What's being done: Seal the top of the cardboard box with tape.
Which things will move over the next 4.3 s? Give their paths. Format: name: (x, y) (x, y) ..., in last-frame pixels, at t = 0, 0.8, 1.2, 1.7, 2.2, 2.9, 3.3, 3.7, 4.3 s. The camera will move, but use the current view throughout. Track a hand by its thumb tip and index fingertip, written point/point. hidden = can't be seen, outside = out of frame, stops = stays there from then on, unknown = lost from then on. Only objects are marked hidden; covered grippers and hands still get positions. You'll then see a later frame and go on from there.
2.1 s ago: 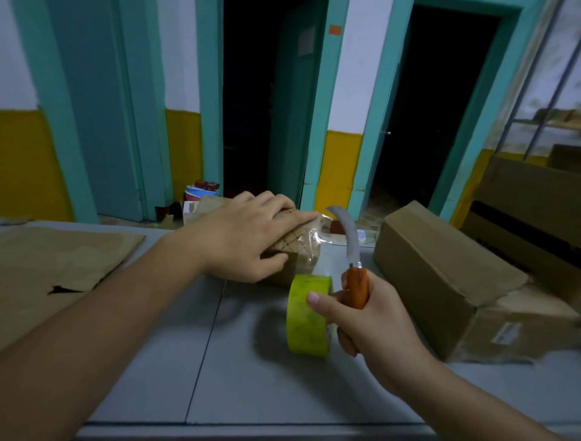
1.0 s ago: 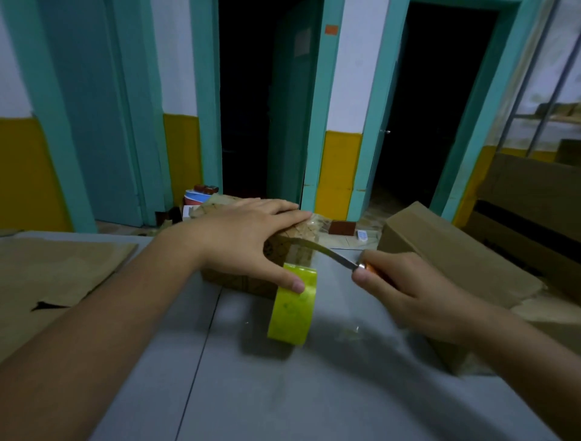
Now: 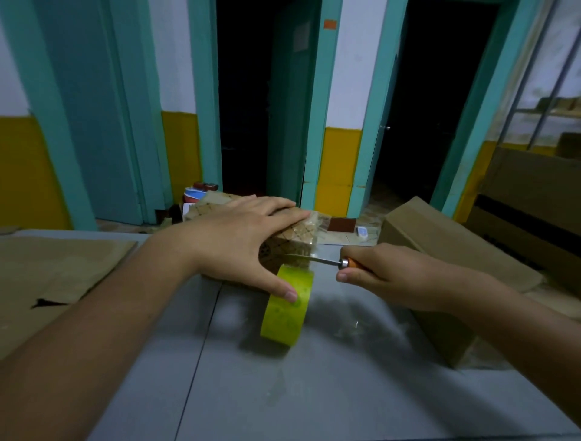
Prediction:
curved knife with orange wooden handle: (344, 264) (387, 302) (357, 330) (365, 334) stops
left hand: (296, 296)/(314, 206) (294, 299)/(313, 203) (296, 301)/(312, 201) (295, 298)/(300, 195) stops
right hand: (336, 277)/(348, 280) (377, 324)/(392, 316) (348, 326)/(378, 326) (288, 245)/(300, 184) (308, 245)/(338, 187) (300, 241)/(322, 219) (295, 212)/(322, 199) (321, 221)/(308, 212) (309, 238)/(299, 215)

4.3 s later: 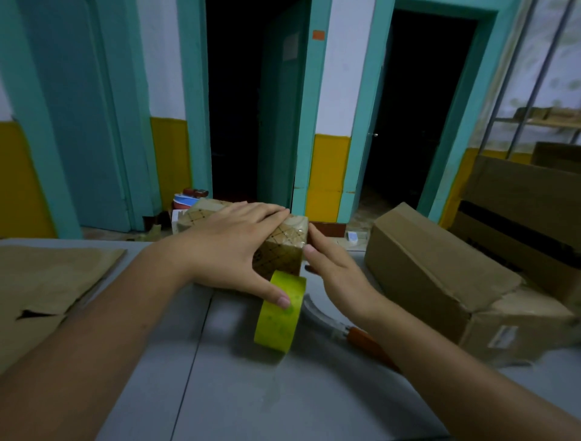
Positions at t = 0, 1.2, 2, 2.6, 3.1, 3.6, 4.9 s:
small lattice-patterned cardboard box: (263, 250) (261, 250) (259, 251) (291, 234) (292, 230) (314, 242) (370, 258)
yellow-green packing tape roll: (280, 311) (278, 312) (276, 311) (272, 325) (223, 302) (261, 286) (261, 286)
left hand: (289, 300)/(292, 205) (285, 303)/(292, 204) (285, 300)/(287, 197) (269, 338)/(298, 280) (241, 315)/(230, 245) (324, 194)/(289, 174) (315, 260)/(310, 212)
right hand: (301, 244)/(290, 222) (297, 262)/(302, 258) (286, 258)/(296, 205) (321, 234)/(345, 202) (344, 229)/(358, 220) (367, 266)/(342, 264) (304, 309)/(318, 247)

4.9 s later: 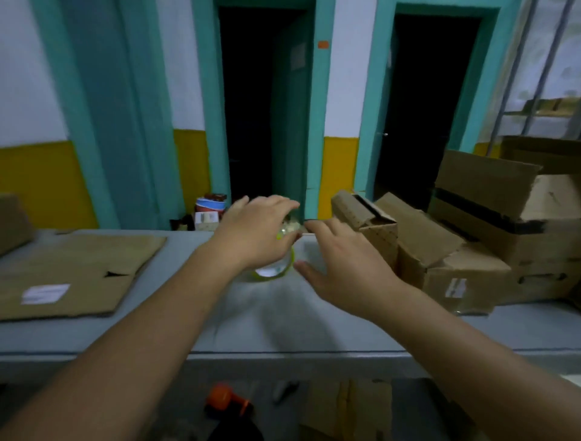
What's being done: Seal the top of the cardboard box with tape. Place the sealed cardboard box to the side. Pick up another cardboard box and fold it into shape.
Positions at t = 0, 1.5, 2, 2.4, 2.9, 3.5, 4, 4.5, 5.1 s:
plain brown cardboard box with small white label: (74, 273) (87, 276) (75, 267) (134, 220) (182, 236) (173, 218) (193, 214) (190, 226) (180, 231)
left hand: (303, 228)/(300, 196) (51, 283)/(17, 265) outside (78, 201)/(51, 176) (144, 211)/(143, 210) (106, 224)/(112, 209) (177, 247)/(162, 197) (175, 252)/(151, 204) (169, 257)/(138, 202)
right hand: (292, 256)/(303, 218) (103, 287)/(128, 281) (124, 248)/(123, 245) (173, 186)/(193, 178) (188, 214)/(197, 194) (197, 216)/(236, 192) (214, 217)/(229, 174) (213, 217)/(199, 204) (174, 241)/(199, 196)

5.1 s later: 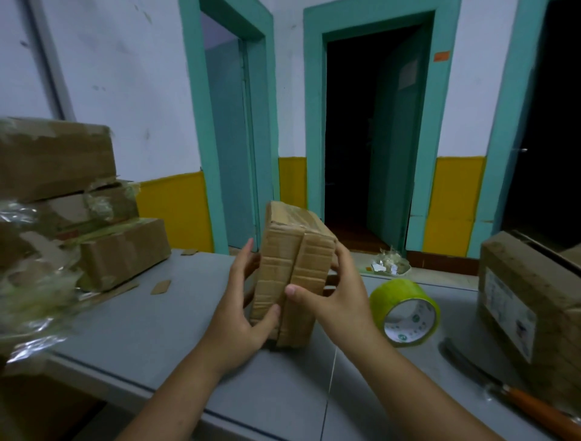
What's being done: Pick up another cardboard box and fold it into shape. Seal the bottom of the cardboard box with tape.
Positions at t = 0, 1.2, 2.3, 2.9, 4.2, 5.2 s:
yellow-green packing tape roll: (405, 313) (405, 313) (418, 326) (445, 385) (414, 392) (411, 426)
left hand: (280, 304)/(256, 243) (299, 308)/(262, 244) (436, 380)/(391, 285) (450, 432)/(417, 355) (409, 432)/(385, 360) outside/(365, 394)
right hand: (288, 289)/(317, 238) (289, 299)/(328, 230) (427, 327)/(394, 283) (473, 394)/(443, 347) (470, 361)/(465, 343) (484, 360)/(445, 355)

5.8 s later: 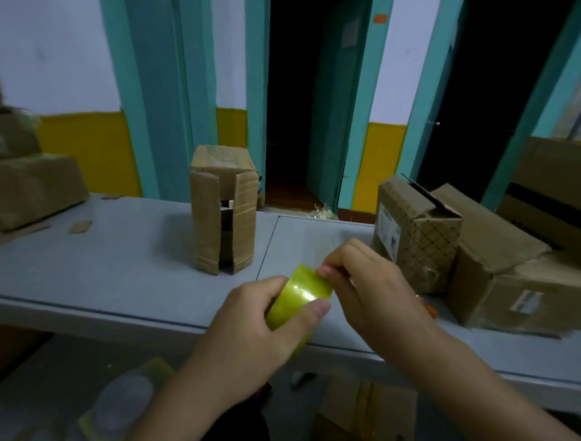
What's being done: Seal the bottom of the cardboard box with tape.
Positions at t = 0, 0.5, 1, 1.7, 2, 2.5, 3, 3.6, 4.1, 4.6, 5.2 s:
yellow-green packing tape roll: (298, 303) (287, 301) (266, 295) (233, 310) (221, 275) (210, 315) (204, 357) (200, 363) (193, 334) (190, 334) (188, 323)
left hand: (327, 295)/(311, 309) (268, 285)/(281, 287) (254, 264)/(267, 242) (236, 286)/(258, 257) (186, 321)/(230, 266) (213, 308)/(226, 321) (222, 312)/(224, 375) (249, 227)/(213, 135) (239, 200)/(227, 162) (239, 200)/(220, 169) (232, 187)/(213, 155)
right hand: (321, 269)/(322, 276) (352, 235)/(342, 252) (288, 214)/(301, 177) (249, 222)/(244, 221) (248, 179)/(249, 190) (246, 115)/(247, 125) (223, 67)/(227, 81) (208, 62)/(214, 77) (214, 82)/(220, 95) (204, 114)/(210, 125) (200, 108)/(206, 120)

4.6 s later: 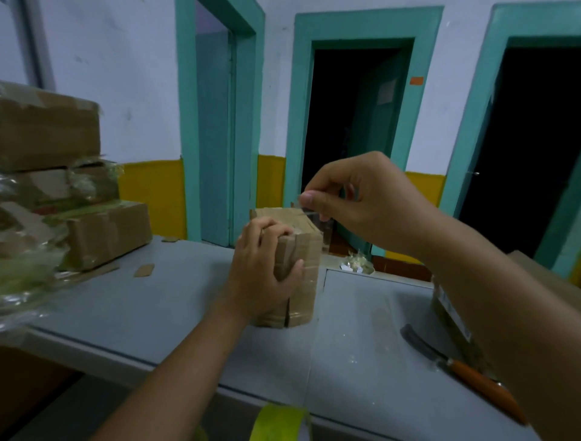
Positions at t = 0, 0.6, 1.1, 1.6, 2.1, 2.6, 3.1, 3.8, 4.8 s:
yellow-green packing tape roll: (281, 425) (282, 412) (278, 415) (280, 420) (283, 424) (287, 428) (304, 401) (331, 343) (310, 340)
plain brown cardboard box with small white label: (289, 267) (291, 262) (296, 254) (299, 261) (303, 260) (302, 251) (309, 226) (286, 243) (275, 253)
left hand: (305, 261)/(289, 230) (299, 248)/(285, 218) (313, 240)/(300, 195) (315, 253)/(298, 205) (316, 262)/(296, 208) (311, 242)/(297, 197) (320, 199)/(306, 155) (277, 211)/(267, 185) (270, 226)/(266, 203)
right hand: (303, 195)/(302, 201) (301, 190)/(300, 198) (302, 189)/(300, 190) (303, 197)/(300, 197) (296, 213)/(302, 170) (347, 278)/(343, 326) (290, 425)/(287, 422) (318, 321)/(317, 337) (295, 314)/(296, 323)

